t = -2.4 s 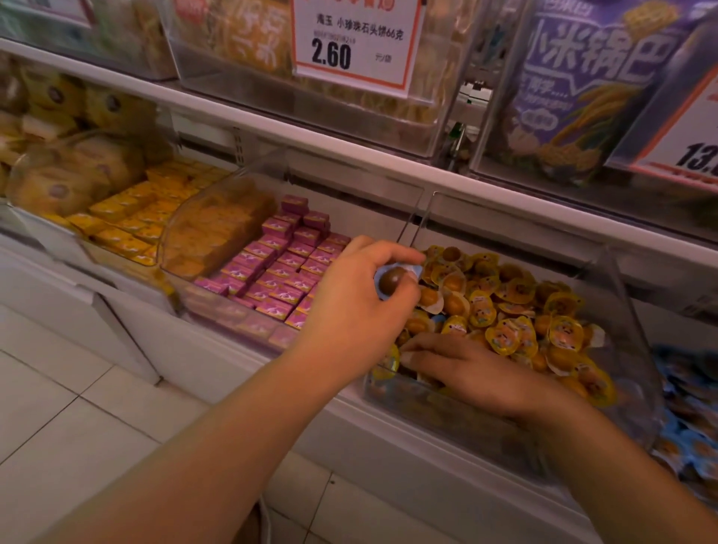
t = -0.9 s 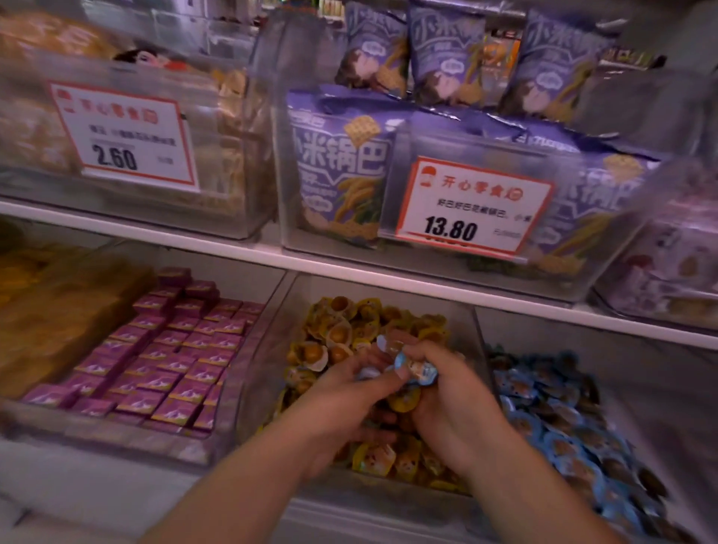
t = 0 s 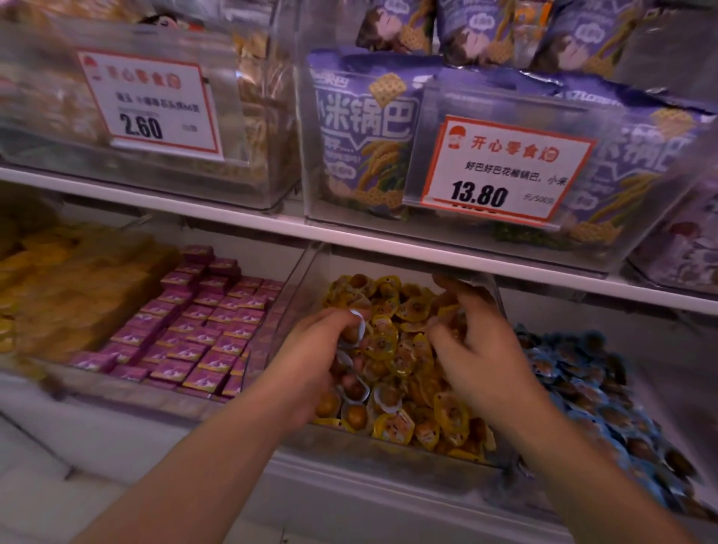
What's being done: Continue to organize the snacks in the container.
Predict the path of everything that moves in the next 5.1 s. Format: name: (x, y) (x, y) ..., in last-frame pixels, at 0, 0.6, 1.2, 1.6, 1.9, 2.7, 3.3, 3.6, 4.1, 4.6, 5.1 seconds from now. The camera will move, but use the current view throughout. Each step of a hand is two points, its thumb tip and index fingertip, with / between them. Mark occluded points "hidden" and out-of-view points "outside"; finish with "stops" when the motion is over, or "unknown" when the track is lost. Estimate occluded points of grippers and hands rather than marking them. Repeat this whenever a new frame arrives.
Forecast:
small blue snack cups: (352, 328) (448, 329) hidden hidden hidden hidden hidden hidden hidden hidden hidden
small blue snack cups: hidden hidden (387, 391) (390, 380) (347, 303) (253, 318) (267, 323) (272, 327) (330, 329) (478, 338) hidden
small blue snack cup: hidden hidden hidden hidden hidden hidden (343, 355) (326, 401) (387, 324) hidden hidden
left hand: (357, 322)/(369, 319) (438, 336)/(435, 283) (397, 401)/(388, 387) (388, 402)/(388, 380) (348, 283)/(337, 271) (263, 282)/(282, 281) (277, 285)/(295, 281) (279, 290)/(296, 285) (324, 288)/(329, 276) (506, 363)/(492, 287) (438, 355)/(455, 335)
right hand: (424, 313)/(425, 277) (457, 326)/(439, 307) (598, 327)/(586, 325) (512, 324)/(492, 318) (373, 363)/(354, 348) (357, 374)/(340, 346) (346, 359)/(337, 344) (304, 418)/(302, 397) (395, 314)/(386, 322) (460, 344)/(442, 328) (613, 308)/(575, 319)

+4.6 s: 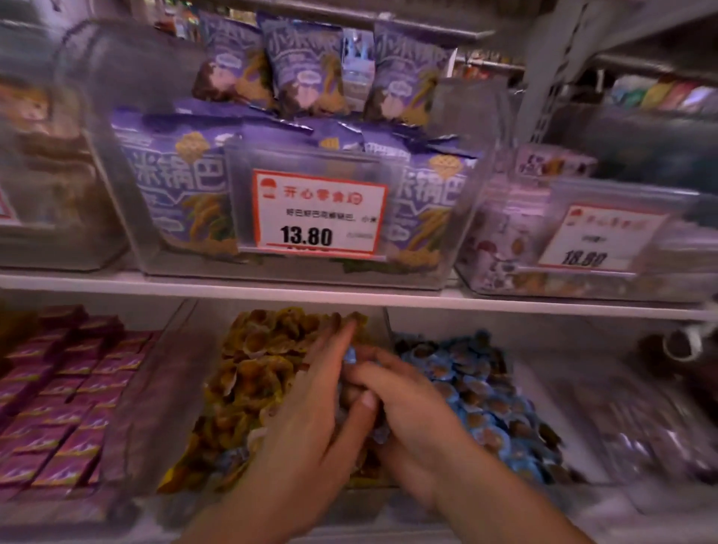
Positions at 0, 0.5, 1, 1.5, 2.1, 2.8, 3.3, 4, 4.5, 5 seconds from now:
small blue snack cups: hidden hidden hidden hidden hidden (264, 364) (265, 369) (97, 398) (89, 387) (142, 357)
left hand: (372, 387)/(356, 314) (328, 386)/(343, 362) (185, 407)/(208, 381) (143, 439)/(190, 401) (151, 431)/(193, 398) (267, 381)/(256, 335) (271, 366)/(282, 362) (107, 346)/(139, 342) (87, 352)/(120, 346) (162, 366)/(163, 335)
right hand: (339, 373)/(324, 360) (484, 310)/(457, 324) (316, 394)/(284, 403) (223, 473)/(220, 419) (229, 476)/(234, 453) (268, 386)/(259, 361) (275, 384)/(279, 343) (181, 455)/(158, 485) (186, 460)/(165, 473) (148, 484)/(199, 500)

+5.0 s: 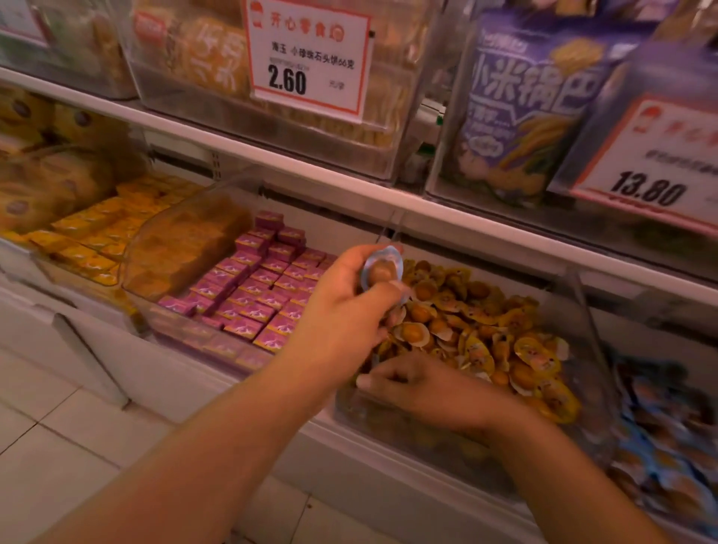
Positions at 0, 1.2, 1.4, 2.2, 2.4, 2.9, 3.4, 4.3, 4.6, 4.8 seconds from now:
small blue snack cup: hidden hidden hidden hidden hidden hidden hidden (509, 414) (502, 347) (505, 334)
left hand: (395, 284)/(406, 256) (568, 433)/(554, 374) (589, 478)/(559, 363) (544, 399)/(534, 357) (557, 463)/(544, 444) (463, 375)/(463, 363) (501, 435)/(512, 374) (507, 420)/(523, 423) (495, 325)/(504, 322) (496, 316)/(501, 305)
right hand: (351, 377)/(383, 409) (632, 360)/(621, 356) (621, 358)/(604, 349) (617, 363)/(603, 353) (611, 364)/(597, 354) (610, 368)/(600, 363) (608, 365)/(596, 361) (609, 364)/(595, 358) (637, 366)/(621, 337) (565, 349)/(559, 307)

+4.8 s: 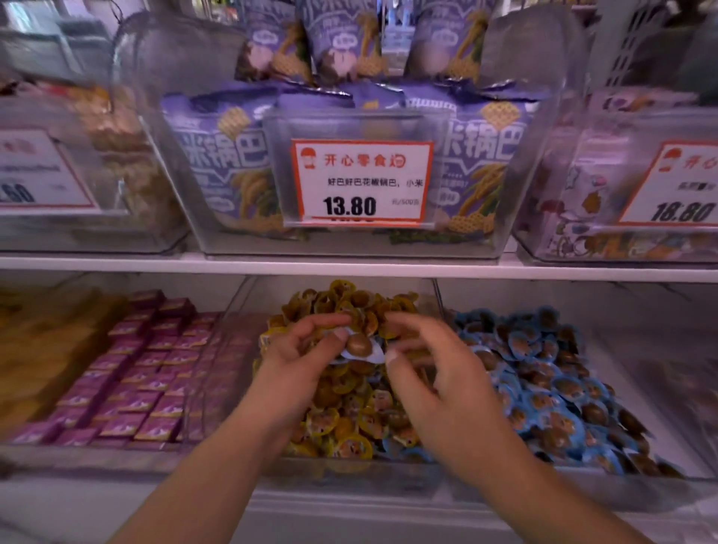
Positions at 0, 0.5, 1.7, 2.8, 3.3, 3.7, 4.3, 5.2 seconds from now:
small blue snack cup: (360, 345) (361, 369) hidden hidden hidden hidden hidden hidden
small blue snack cup: hidden hidden (374, 347) (357, 329) (367, 337) (443, 307) hidden hidden
left hand: (346, 332)/(351, 320) (340, 339)/(343, 315) (381, 368)/(374, 321) (357, 322)/(361, 322) (365, 337)/(371, 330) (389, 331)/(399, 318) (409, 372)/(413, 328) (417, 363)/(415, 348)
right hand: (383, 349)/(377, 310) (356, 359)/(346, 360) (464, 358)/(452, 346) (457, 328)/(442, 309) (364, 357)/(358, 309) (437, 319)/(431, 292) (432, 373)/(422, 339) (438, 382)/(420, 338)

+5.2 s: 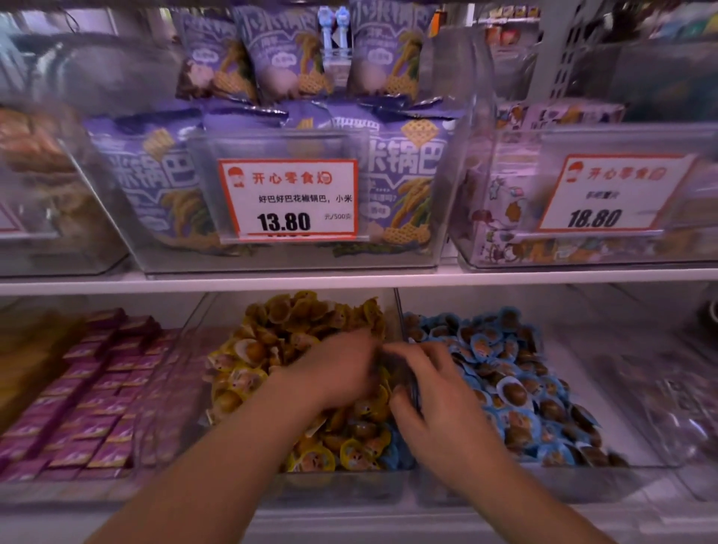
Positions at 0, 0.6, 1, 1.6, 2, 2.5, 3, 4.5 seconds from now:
small blue snack cups: hidden hidden (324, 369) (428, 375) hidden hidden hidden hidden
left hand: (381, 370)/(380, 356) (367, 376)/(368, 362) (301, 330)/(331, 334) (427, 394)/(407, 308) (375, 409)/(382, 395) (364, 402)/(360, 380) (392, 467)/(398, 410) (403, 538)/(383, 473)
right hand: (393, 389)/(377, 346) (394, 388)/(378, 343) (410, 364)/(398, 332) (413, 340)/(394, 336) (547, 325)/(547, 379) (400, 388)/(393, 337) stops

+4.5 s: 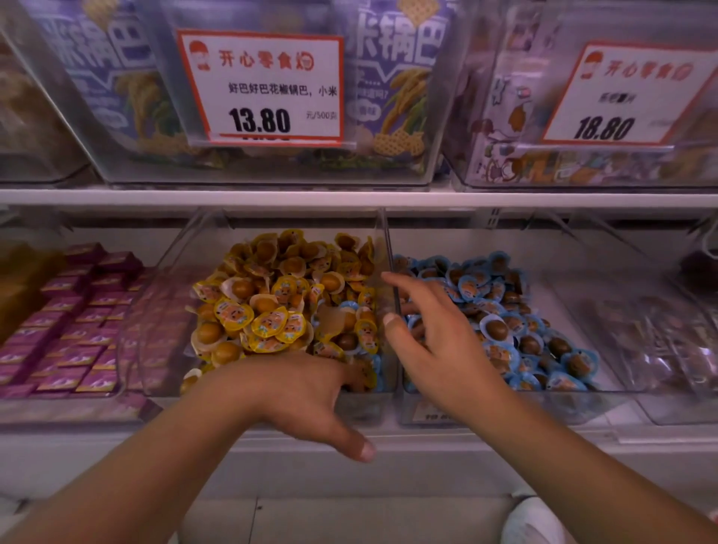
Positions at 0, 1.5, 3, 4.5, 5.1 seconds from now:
small blue snack cups: hidden hidden hidden (289, 279) (304, 316)
left hand: (383, 450)/(367, 398) (251, 239)/(281, 248) (330, 360)/(324, 348) (299, 271)/(299, 253) (328, 323)/(316, 267)
right hand: (387, 313)/(384, 269) (289, 275)/(247, 285) (378, 308)/(372, 270) (381, 288)/(374, 264) (295, 271)/(279, 274)

